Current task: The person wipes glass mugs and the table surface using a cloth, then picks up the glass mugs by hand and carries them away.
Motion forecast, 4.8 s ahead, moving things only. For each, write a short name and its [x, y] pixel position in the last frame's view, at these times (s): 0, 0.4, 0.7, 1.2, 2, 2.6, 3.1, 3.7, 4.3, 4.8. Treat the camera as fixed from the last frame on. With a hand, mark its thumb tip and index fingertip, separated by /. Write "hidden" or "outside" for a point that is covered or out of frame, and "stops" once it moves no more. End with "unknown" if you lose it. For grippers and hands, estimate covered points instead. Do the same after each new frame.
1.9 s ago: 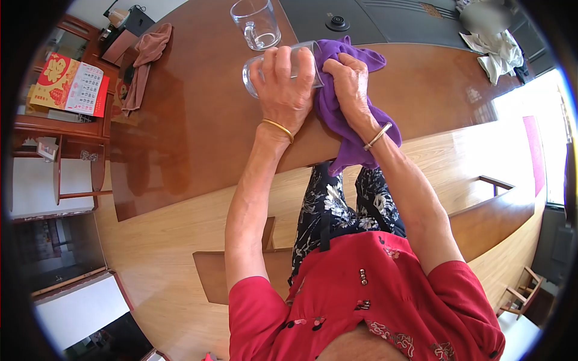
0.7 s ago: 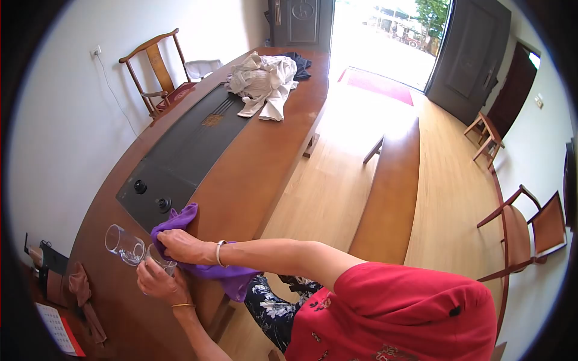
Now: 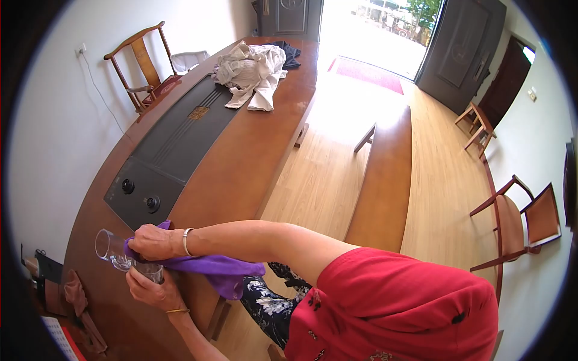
clear glass mug: [147, 273] [147, 269] [150, 271] [153, 274] [148, 272] [145, 277] [151, 283] [151, 281] [158, 269] [152, 261]
purple cloth: [210, 267] [209, 273] [209, 271] [209, 264] [209, 273] [199, 278] [199, 277] [202, 277] [199, 273] [203, 276]
left hand: [156, 265]/[129, 267] [157, 265]/[129, 268] [156, 266]/[132, 267] [161, 268]/[133, 268] [159, 264]/[129, 265] [159, 269]/[129, 269] [166, 274]/[131, 273] [160, 269]/[129, 267] [173, 264]/[138, 257] [152, 273]/[125, 262]
right hand: [143, 255]/[142, 249] [152, 255]/[151, 250] [156, 253]/[152, 248] [143, 264]/[139, 258] [148, 261]/[147, 253] [147, 261]/[147, 256] [138, 273]/[136, 267] [136, 265]/[136, 262] [160, 253]/[158, 245] [166, 258]/[163, 253]

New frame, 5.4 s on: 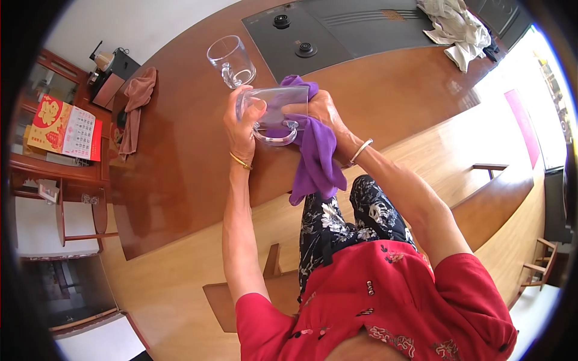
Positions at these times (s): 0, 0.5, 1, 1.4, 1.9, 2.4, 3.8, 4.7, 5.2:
clear glass mug: [274, 110] [286, 92] [275, 104] [287, 94] [285, 93] [276, 100] [286, 95] [290, 96] [274, 93]
purple cloth: [314, 149] [319, 140] [317, 144] [325, 139] stops
left hand: [260, 101]/[251, 87] [271, 99]/[257, 74] [253, 98]/[264, 98] [284, 101]/[259, 74] [276, 95]/[261, 77] [257, 92]/[264, 95] [296, 113]/[269, 78] [302, 121]/[266, 82] [298, 113]/[251, 84]
right hand: [285, 112]/[283, 106] [297, 108]/[295, 97] [291, 108]/[290, 97] [296, 100]/[294, 93] [297, 94]/[297, 88] [297, 89]/[296, 93] [305, 83]/[299, 83] [301, 81]/[302, 78] [297, 89]/[298, 87]

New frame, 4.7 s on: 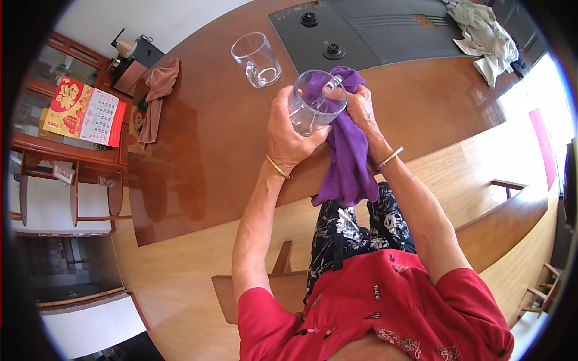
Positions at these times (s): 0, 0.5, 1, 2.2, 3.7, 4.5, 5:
clear glass mug: [315, 102] [299, 97] [271, 91] [225, 103] [193, 107] stops
purple cloth: [346, 149] [344, 146] [341, 140] [337, 141] stops
left hand: [327, 127]/[291, 85] [322, 120]/[276, 86] [306, 108]/[258, 84] [254, 101]/[212, 105] [218, 103]/[180, 116] [229, 112]/[211, 107] [228, 70]/[233, 79]
right hand: [327, 86]/[329, 83] [323, 94]/[324, 91] stops

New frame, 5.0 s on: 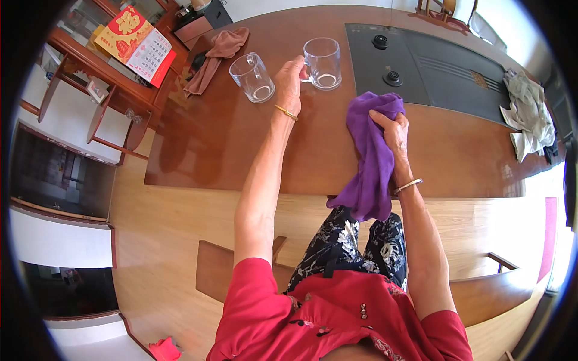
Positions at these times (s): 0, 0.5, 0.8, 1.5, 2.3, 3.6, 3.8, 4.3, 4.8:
clear glass mug: [322, 63] [333, 92] [334, 92] [332, 102] [343, 108] [332, 107] [334, 105] [336, 91] [330, 88]
purple cloth: [372, 153] [378, 153] [384, 114] [367, 127] [378, 135] [373, 140] [370, 139] [377, 140] [360, 143]
left hand: [301, 58]/[302, 67] [314, 89]/[306, 110] [315, 89]/[305, 110] [321, 91]/[317, 108] [351, 118]/[335, 124] [331, 100]/[328, 109] [333, 99]/[326, 110] [319, 90]/[313, 110] [314, 88]/[306, 109]
right hand: [371, 110]/[375, 110] [394, 109]/[392, 107] [393, 9]/[375, 7] [331, 71]/[320, 66] [390, 101]/[388, 95] [353, 109]/[357, 94] [351, 107]/[355, 94] [390, 106]/[384, 100] [332, 108]/[356, 75]

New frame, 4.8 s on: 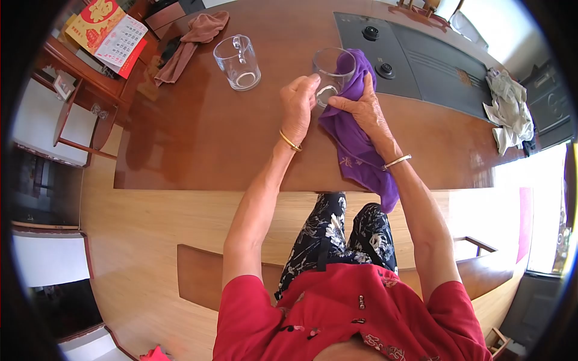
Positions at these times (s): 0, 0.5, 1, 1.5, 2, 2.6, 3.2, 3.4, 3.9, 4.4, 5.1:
clear glass mug: [332, 77] [317, 69] [337, 76] [332, 80] [315, 70] [343, 82] [334, 81] [331, 77] [338, 74] [323, 62] [318, 61]
purple cloth: [357, 135] [354, 130] [360, 136] [370, 131] [347, 120] [360, 129] [365, 128] [364, 127] [366, 132] [356, 127] [352, 125]
left hand: [316, 75]/[305, 98] [284, 67]/[279, 92] [297, 66]/[289, 92] [295, 67]/[286, 91] [299, 69]/[290, 90] [317, 75]/[303, 98] [300, 64]/[290, 92] [295, 65]/[290, 88] [298, 63]/[297, 85] [286, 65]/[290, 84] [286, 68]/[287, 88]
right hand: [330, 99]/[353, 66] [358, 76]/[348, 72] [371, 74]/[339, 76] [392, 78]/[359, 73] [330, 104]/[349, 66] [370, 75]/[362, 71] [370, 74]/[347, 71] [373, 74]/[350, 73] [359, 90]/[349, 84] [359, 77]/[347, 70] [349, 83]/[346, 72]

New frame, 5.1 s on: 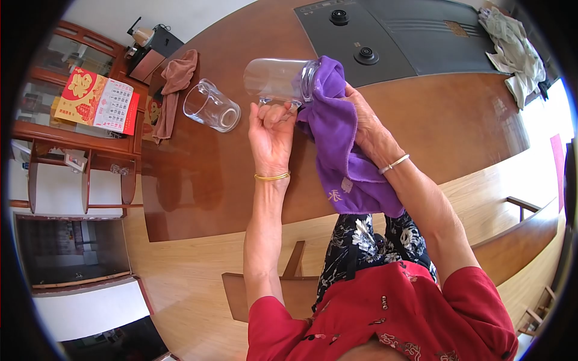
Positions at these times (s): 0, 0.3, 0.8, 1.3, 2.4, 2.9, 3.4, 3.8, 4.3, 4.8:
clear glass mug: [281, 81] [281, 82] [286, 85] [292, 83] [299, 85] [306, 88] [301, 84] [305, 90] [279, 128] [170, 169]
purple cloth: [340, 137] [339, 139] [349, 129] [344, 133] [345, 134] [347, 136] [344, 136] [351, 138] [364, 147] [430, 125]
left hand: [251, 102]/[259, 122] [249, 102]/[257, 122] [248, 101]/[258, 124] [266, 98]/[270, 126] [275, 100]/[273, 129] [280, 103]/[278, 131] [279, 102]/[278, 130] [271, 104]/[271, 132] [226, 149]/[238, 181] [158, 178]/[169, 195]
right hand: [320, 93]/[316, 79] [317, 103]/[316, 84] [345, 73]/[345, 66] [324, 84]/[330, 63] [332, 81]/[328, 70] [339, 81]/[333, 74] [328, 82]/[326, 69] [336, 77]/[330, 73] [360, 100]/[344, 93] [431, 101]/[443, 79]

